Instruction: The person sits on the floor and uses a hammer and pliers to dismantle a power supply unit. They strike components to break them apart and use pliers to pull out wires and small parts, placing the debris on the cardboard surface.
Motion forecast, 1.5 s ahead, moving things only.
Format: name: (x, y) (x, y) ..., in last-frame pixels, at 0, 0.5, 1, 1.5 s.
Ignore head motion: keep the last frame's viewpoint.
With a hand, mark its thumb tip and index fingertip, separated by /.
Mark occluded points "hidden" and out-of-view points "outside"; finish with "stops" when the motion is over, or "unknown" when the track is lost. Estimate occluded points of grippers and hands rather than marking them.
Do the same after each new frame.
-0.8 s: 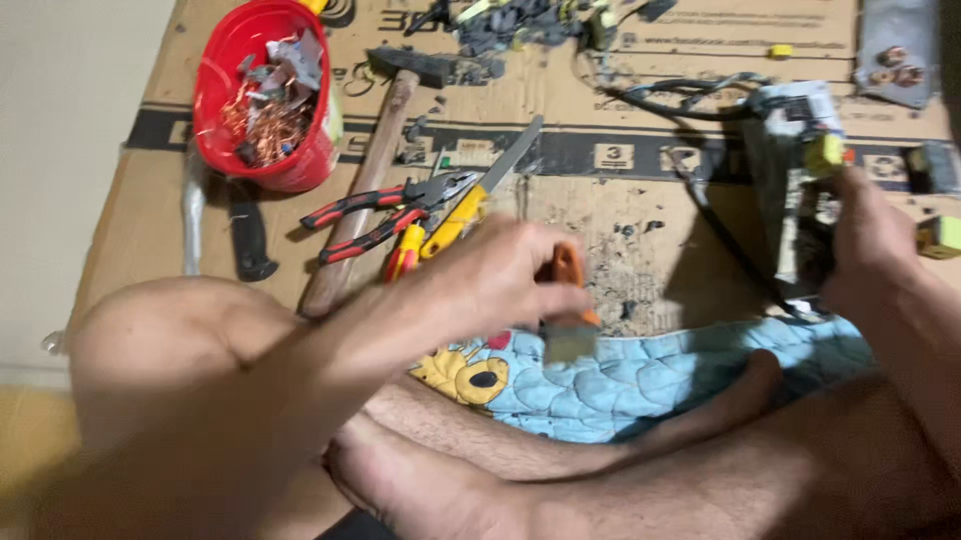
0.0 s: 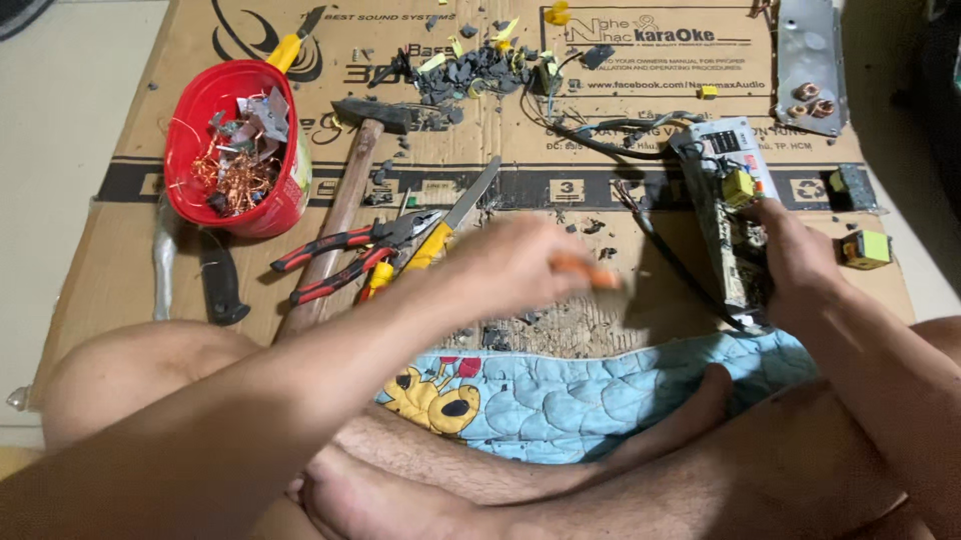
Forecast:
orange-handled brush: (589, 276) (542, 188) (518, 300) (464, 206)
left hand: (605, 284)/(593, 295) (545, 196)/(554, 187) (533, 322)/(534, 318) (467, 225)/(465, 196)

